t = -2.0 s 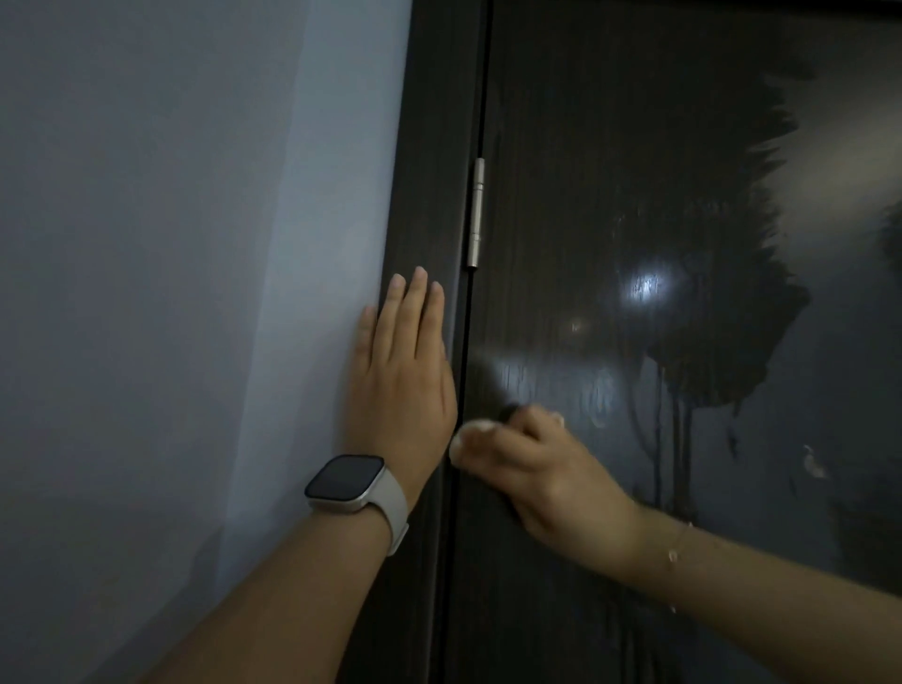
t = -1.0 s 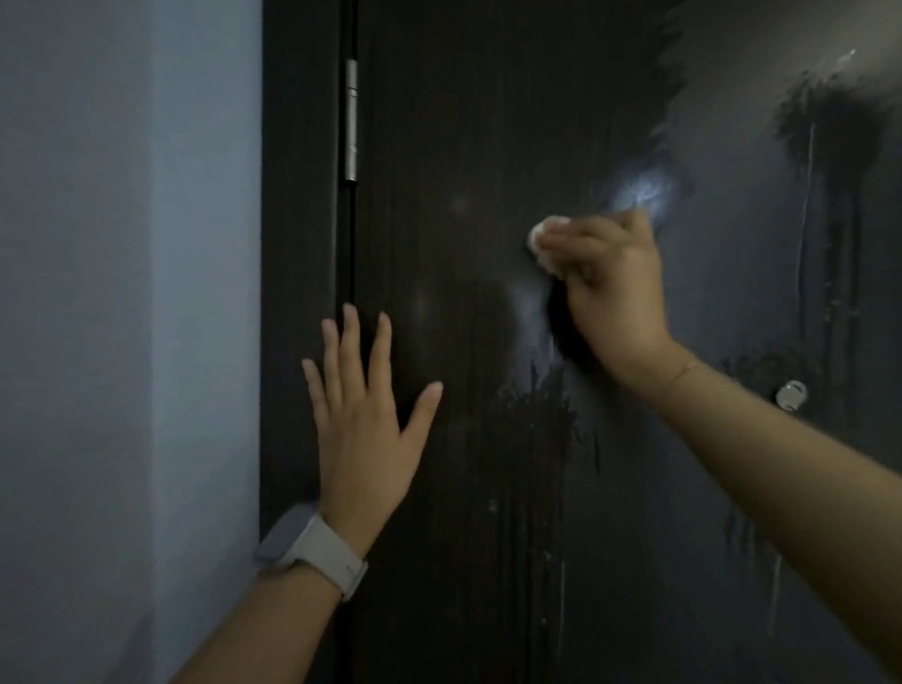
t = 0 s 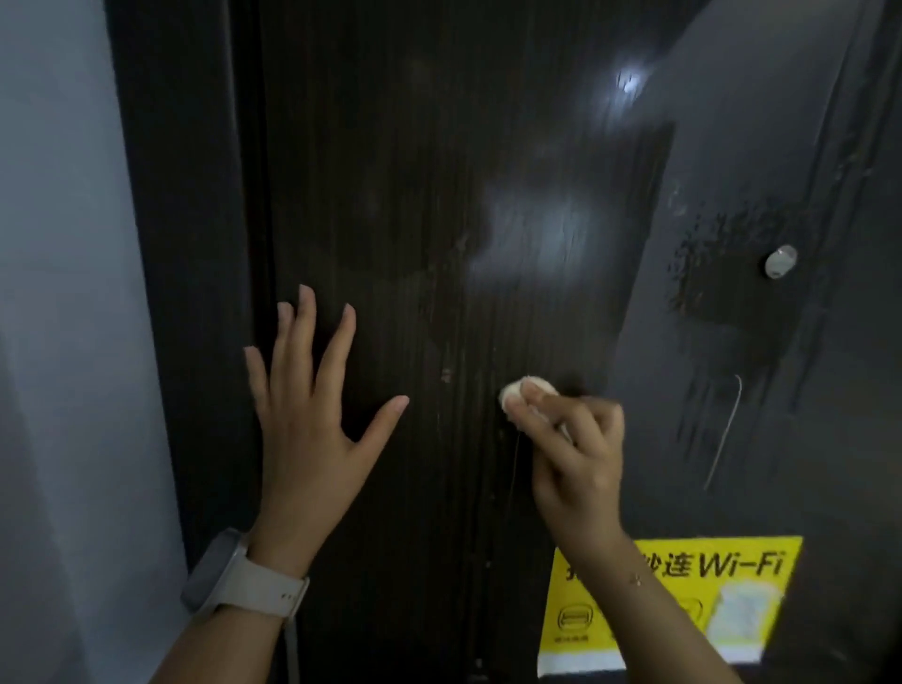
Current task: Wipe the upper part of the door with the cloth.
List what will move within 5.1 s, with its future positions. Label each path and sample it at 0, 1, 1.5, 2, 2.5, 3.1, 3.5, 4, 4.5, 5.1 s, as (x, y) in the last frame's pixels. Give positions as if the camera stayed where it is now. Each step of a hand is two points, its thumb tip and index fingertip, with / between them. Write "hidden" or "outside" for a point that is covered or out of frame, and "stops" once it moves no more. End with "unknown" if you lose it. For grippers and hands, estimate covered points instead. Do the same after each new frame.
small white cloth: (524, 396) (512, 487) (519, 478) (516, 498) (514, 500) (516, 459) (411, 490) (404, 473) (375, 433) (379, 333)
left hand: (407, 393)/(347, 300) (419, 473)/(355, 390) (421, 471)/(353, 390) (419, 470)/(353, 390) (421, 472)/(354, 390) (330, 480)/(253, 414) (319, 492)/(240, 420) (330, 502)/(248, 419) (328, 504)/(251, 421) (261, 493)/(230, 425)
right hand: (546, 424)/(520, 384) (514, 493)/(519, 473) (524, 475)/(523, 478) (519, 492)/(522, 490) (516, 493)/(515, 490) (521, 469)/(516, 446) (431, 508)/(410, 477) (424, 492)/(396, 457) (396, 452)/(365, 420) (396, 358)/(369, 330)

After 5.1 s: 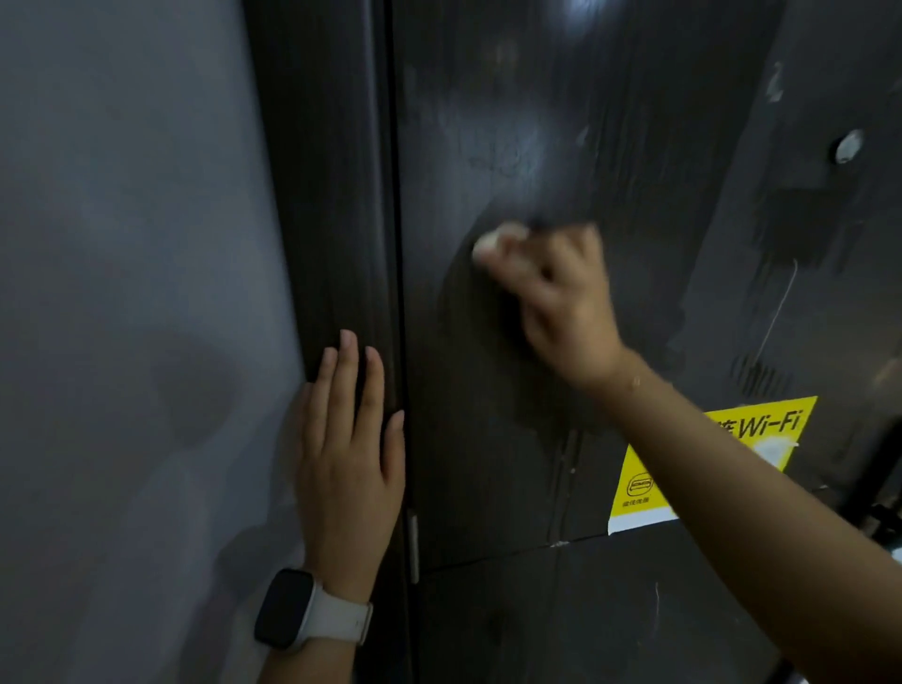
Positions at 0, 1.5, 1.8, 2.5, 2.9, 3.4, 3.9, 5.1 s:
small white cloth: (498, 243) (473, 330) (452, 480) (449, 536) (593, 485) (543, 546) (593, 543) (599, 508)
left hand: (394, 408)/(360, 345) (409, 466)/(376, 385) (418, 486)/(373, 421) (402, 485)/(374, 420) (500, 514)/(480, 433) (490, 509)/(480, 431) stops
right hand: (519, 265)/(484, 241) (499, 343)/(468, 320) (461, 497)/(438, 475) (461, 544)/(432, 527) (593, 490)/(593, 481) (548, 546)/(548, 541) (597, 547)/(596, 543) (606, 506)/(605, 495)

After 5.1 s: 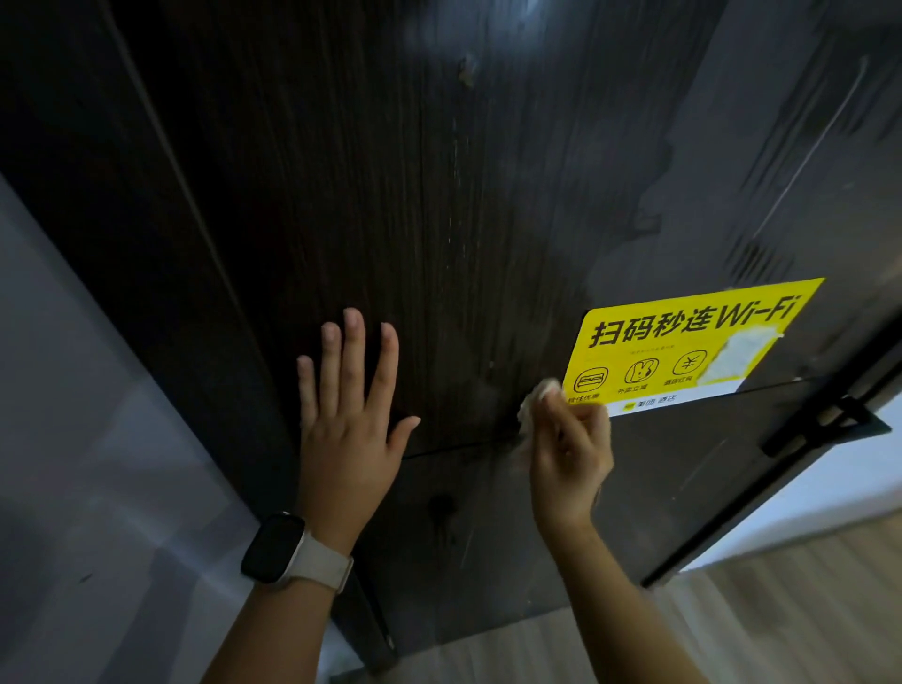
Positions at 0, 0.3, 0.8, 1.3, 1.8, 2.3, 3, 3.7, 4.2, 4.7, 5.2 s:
small white cloth: (538, 406) (555, 349) (507, 383) (444, 419) (436, 401) (587, 333) (766, 289) (704, 262) (723, 262) (784, 223) (758, 249)
left hand: (409, 406)/(377, 316) (405, 409)/(376, 320) (408, 408)/(365, 317) (396, 406)/(372, 320) (391, 401)/(364, 318) (515, 367)/(498, 278) (632, 317)/(606, 200) (624, 317)/(608, 202) (630, 314)/(611, 204) stops
right hand: (546, 404)/(547, 392) (561, 347)/(564, 333) (507, 390)/(498, 373) (454, 430)/(436, 405) (443, 415)/(428, 384) (603, 335)/(592, 312) (772, 300)/(768, 282) (710, 283)/(709, 247) (728, 272)/(725, 245) (793, 235)/(788, 208) (766, 259)/(759, 231)

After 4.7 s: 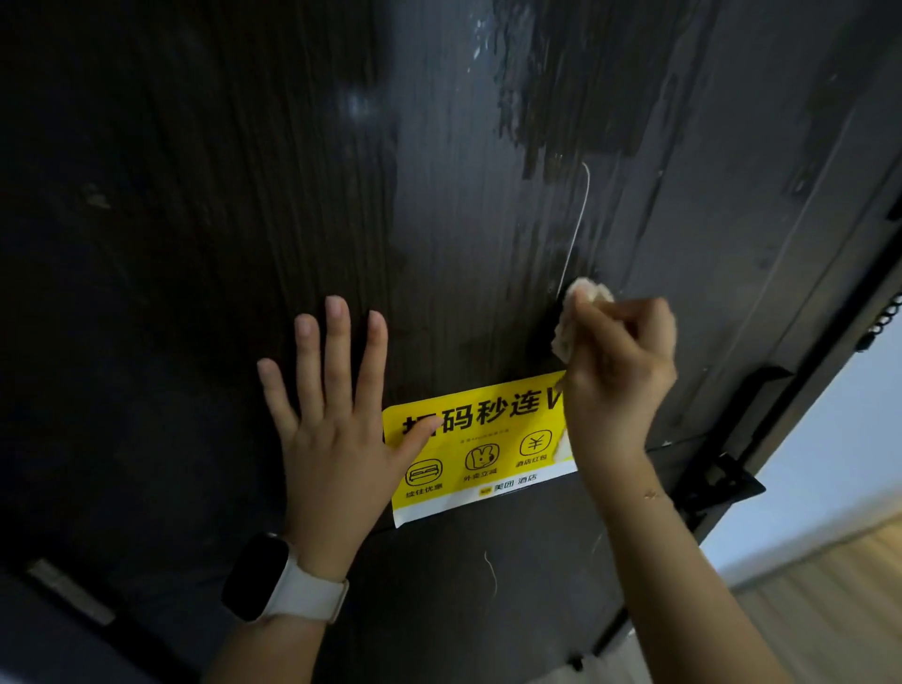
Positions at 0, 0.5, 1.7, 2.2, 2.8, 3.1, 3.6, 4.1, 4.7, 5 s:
small white cloth: (579, 307) (559, 334) (573, 268) (529, 313) (460, 370) (576, 143) (457, 275) (376, 359) (407, 218) (363, 386)
left hand: (439, 406)/(367, 305) (437, 406)/(365, 310) (438, 407)/(366, 308) (436, 406)/(366, 308) (438, 409)/(367, 308) (414, 404)/(349, 308) (373, 394)/(287, 277) (378, 414)/(289, 276) (346, 390)/(269, 280) (289, 378)/(238, 286)
right hand: (591, 319)/(579, 294) (569, 344)/(556, 316) (583, 276)/(566, 242) (543, 323)/(518, 284) (476, 378)/(441, 353) (587, 141)/(569, 96) (458, 278)/(448, 291) (394, 368)/(350, 341) (425, 235)/(386, 185) (383, 391)/(335, 369)

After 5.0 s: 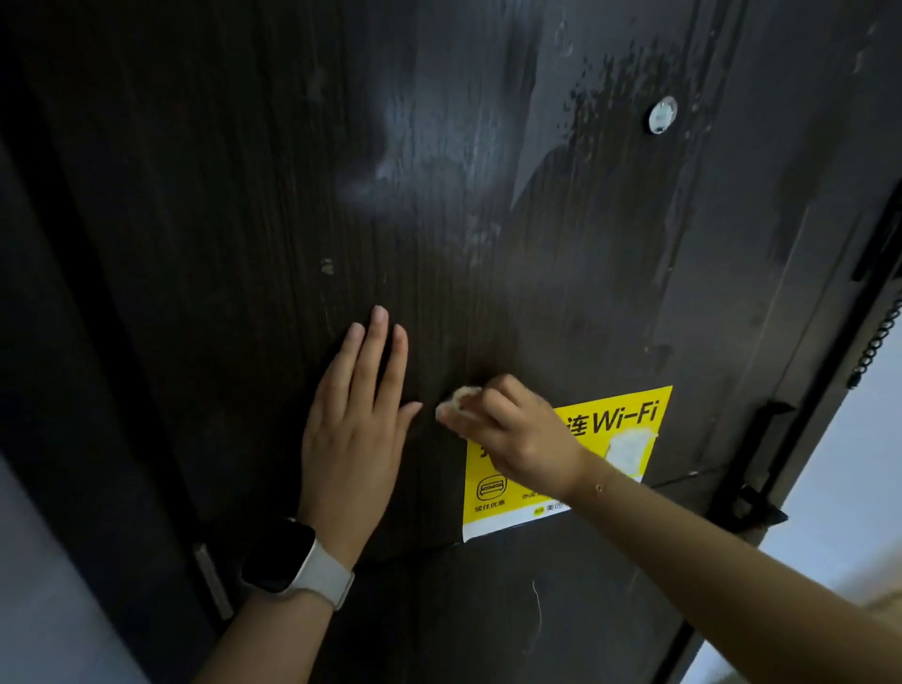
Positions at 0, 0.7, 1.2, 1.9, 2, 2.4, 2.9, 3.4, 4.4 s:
small white cloth: (459, 405) (631, 126) (598, 94) (565, 87) (548, 135) (652, 150) (703, 73) (700, 77) (674, 79)
left hand: (408, 397)/(387, 326) (478, 242)/(456, 143) (493, 267)/(458, 106) (494, 265)/(459, 102) (495, 266)/(460, 103) (496, 257)/(468, 96) (651, 189)/(629, 29) (649, 190)/(631, 27) (615, 174)/(608, 4)
right hand: (474, 409)/(439, 391) (639, 121)/(633, 85) (609, 98)/(592, 63) (582, 110)/(556, 66) (570, 151)/(544, 117) (656, 161)/(645, 122) (726, 84)/(699, 52) (724, 91)/(697, 61) (695, 94)/(656, 80)

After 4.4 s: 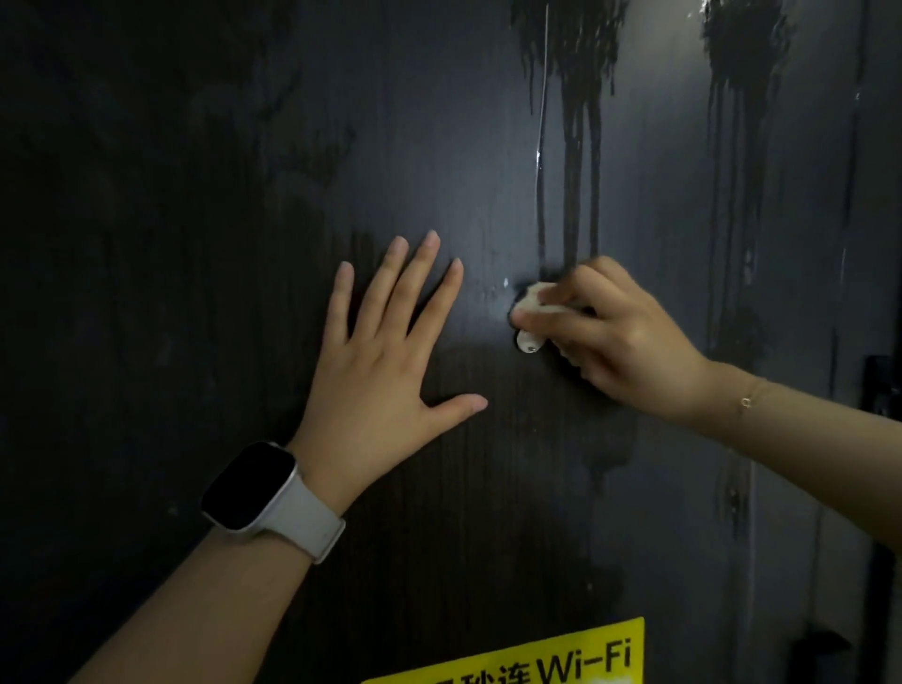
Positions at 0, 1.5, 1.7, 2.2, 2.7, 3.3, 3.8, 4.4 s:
small white cloth: (538, 303) (563, 171) (551, 163) (506, 192) (524, 151) (594, 79) (535, 71) (544, 49)
left hand: (487, 394)/(450, 258) (465, 260)/(427, 144) (472, 259)/(425, 133) stops
right hand: (561, 316)/(523, 304) (577, 185)/(544, 163) (564, 183)/(535, 165) (520, 201)/(491, 179) (539, 161)/(513, 137) (599, 69)/(591, 54) (534, 80)/(522, 64) (537, 56)/(531, 33)

